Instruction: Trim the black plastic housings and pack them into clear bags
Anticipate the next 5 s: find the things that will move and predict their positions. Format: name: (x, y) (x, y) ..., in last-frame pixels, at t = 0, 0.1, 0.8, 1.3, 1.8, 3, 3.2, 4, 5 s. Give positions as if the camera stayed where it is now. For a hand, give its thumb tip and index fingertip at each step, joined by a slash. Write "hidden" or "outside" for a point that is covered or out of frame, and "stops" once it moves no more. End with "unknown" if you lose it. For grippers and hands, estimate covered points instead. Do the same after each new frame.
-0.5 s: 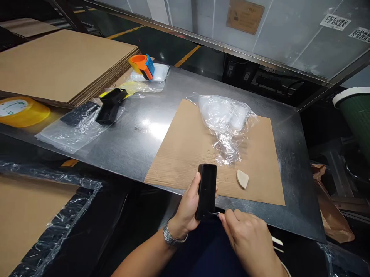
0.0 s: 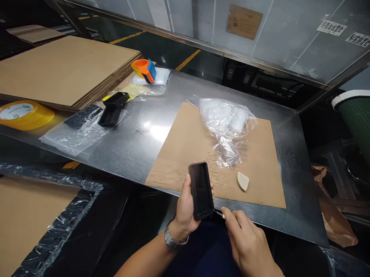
black plastic housing: (201, 190) (199, 190) (198, 190) (198, 191) (201, 191) (194, 190) (194, 191) (192, 196) (172, 198)
cream utility knife: (237, 224) (237, 226) (237, 230) (238, 229) (239, 225) (227, 236) (227, 236) (227, 237) (214, 236)
left hand: (190, 174)/(209, 182) (189, 174)/(209, 181) (186, 174)/(206, 182) (188, 175)/(207, 183) (195, 175)/(210, 184) (179, 181)/(201, 180) (177, 185)/(200, 180) (175, 199)/(190, 174) (145, 214)/(165, 178)
right hand: (233, 224)/(223, 208) (230, 226)/(222, 208) (225, 227)/(220, 209) (225, 226)/(221, 210) (227, 221)/(221, 206) (216, 227)/(218, 240) (216, 227)/(218, 239) (216, 225)/(218, 237) (214, 234)/(207, 212)

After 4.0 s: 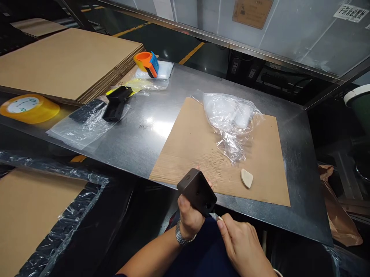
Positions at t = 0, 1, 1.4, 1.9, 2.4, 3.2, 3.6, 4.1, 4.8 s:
black plastic housing: (197, 192) (177, 194) (177, 195) (180, 195) (191, 184) (207, 187) (213, 190) (234, 192) (238, 204)
cream utility knife: (232, 234) (220, 233) (219, 233) (221, 234) (231, 228) (276, 188) (272, 186) (276, 187) (276, 187)
left hand: (181, 194)/(195, 170) (151, 209)/(170, 173) (151, 209)/(169, 176) (155, 205)/(173, 174) (172, 179)/(196, 175) (199, 172)/(213, 169) (205, 173)/(221, 173) (239, 202)/(237, 180) (233, 222)/(243, 200)
right hand: (220, 221)/(223, 233) (218, 230)/(212, 209) (220, 231)/(213, 211) (224, 232)/(215, 212) (229, 226)/(221, 205) (272, 183)/(272, 176) (269, 183)/(270, 175) (241, 190)/(239, 172) (244, 181)/(241, 179)

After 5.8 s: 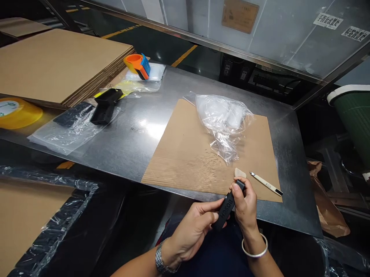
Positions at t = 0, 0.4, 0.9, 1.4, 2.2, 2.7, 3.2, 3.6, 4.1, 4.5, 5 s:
black plastic housing: (227, 205) (229, 206) (228, 204) (226, 198) (224, 190) (215, 176) stops
clear plastic bag: hidden hidden hidden hidden hidden hidden (226, 134) (230, 133) (222, 145) (211, 164) (212, 165)
left hand: (224, 215)/(233, 202) (225, 213)/(228, 200) (225, 228)/(227, 200) (219, 223)/(225, 198) (217, 200)/(221, 187) (197, 179)/(198, 170) unknown
right hand: (233, 185)/(233, 180) (236, 182)/(233, 179) (243, 183)/(233, 177) (239, 178)/(229, 173) (230, 177)/(230, 169) (222, 140)/(224, 142) (230, 122)/(232, 119) (232, 118)/(234, 116) (232, 140)/(229, 138) (225, 157)/(227, 165) (210, 170)/(214, 174)

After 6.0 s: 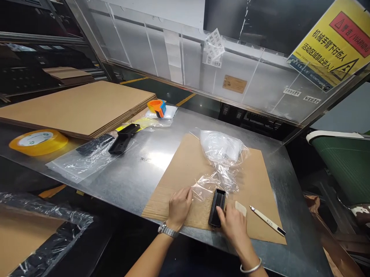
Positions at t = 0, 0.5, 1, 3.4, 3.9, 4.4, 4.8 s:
black plastic housing: (217, 208) (209, 223) (205, 218) hidden hidden hidden hidden
black plastic housing: hidden hidden hidden outside outside (301, 189) (226, 213)
left hand: (191, 190)/(193, 190) (197, 201)/(200, 199) (200, 207)/(203, 209) unknown
right hand: (222, 205)/(223, 212) (215, 220)/(217, 234) (211, 218)/(210, 212) outside outside (295, 203)/(296, 182) (239, 213)/(238, 202)

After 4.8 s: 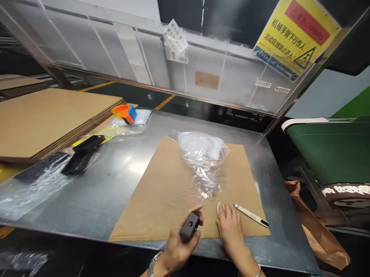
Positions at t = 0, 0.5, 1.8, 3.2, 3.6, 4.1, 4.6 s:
black plastic housing: (190, 226) (188, 252) (187, 236) (177, 253) (180, 264) (183, 269) (189, 266)
beige wedge-shaped pad: (221, 209) (208, 238) (194, 244) (223, 210) stops
left hand: (199, 228)/(200, 208) (198, 257)/(206, 249) (189, 218)/(204, 229) (197, 241)/(191, 227) (199, 275)/(199, 257) outside/(199, 268) outside/(201, 272)
right hand: (219, 215)/(218, 203) (208, 258)/(193, 239) (203, 247)/(189, 233) (220, 216)/(217, 205) (199, 261)/(193, 251) (200, 269)/(195, 262) (202, 269)/(200, 266)

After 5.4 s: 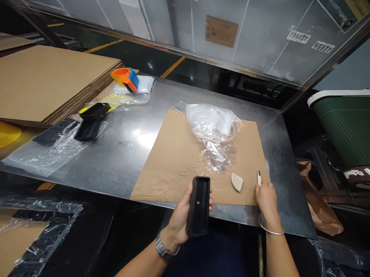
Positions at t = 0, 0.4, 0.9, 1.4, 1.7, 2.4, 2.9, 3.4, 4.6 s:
black plastic housing: (199, 205) (192, 199) (185, 201) (184, 202) (185, 203) (192, 206) (193, 206) (194, 206) (180, 202)
cream utility knife: (260, 187) (239, 225) (224, 237) (224, 238) (226, 238) (230, 239) (228, 240) (229, 240) (218, 246)
left hand: (194, 184)/(204, 177) (180, 178)/(190, 168) (168, 182)/(180, 169) (168, 184)/(179, 171) (170, 184)/(180, 171) (183, 181)/(194, 174) (186, 181)/(196, 174) (189, 182)/(196, 174) (158, 191)/(171, 173)
right hand: (259, 183)/(259, 183) (236, 218)/(230, 201) (215, 237)/(212, 217) (215, 238)/(212, 218) (216, 239)/(213, 220) (222, 230)/(223, 240) (217, 230)/(223, 243) (217, 231)/(223, 243) (214, 239)/(208, 237)

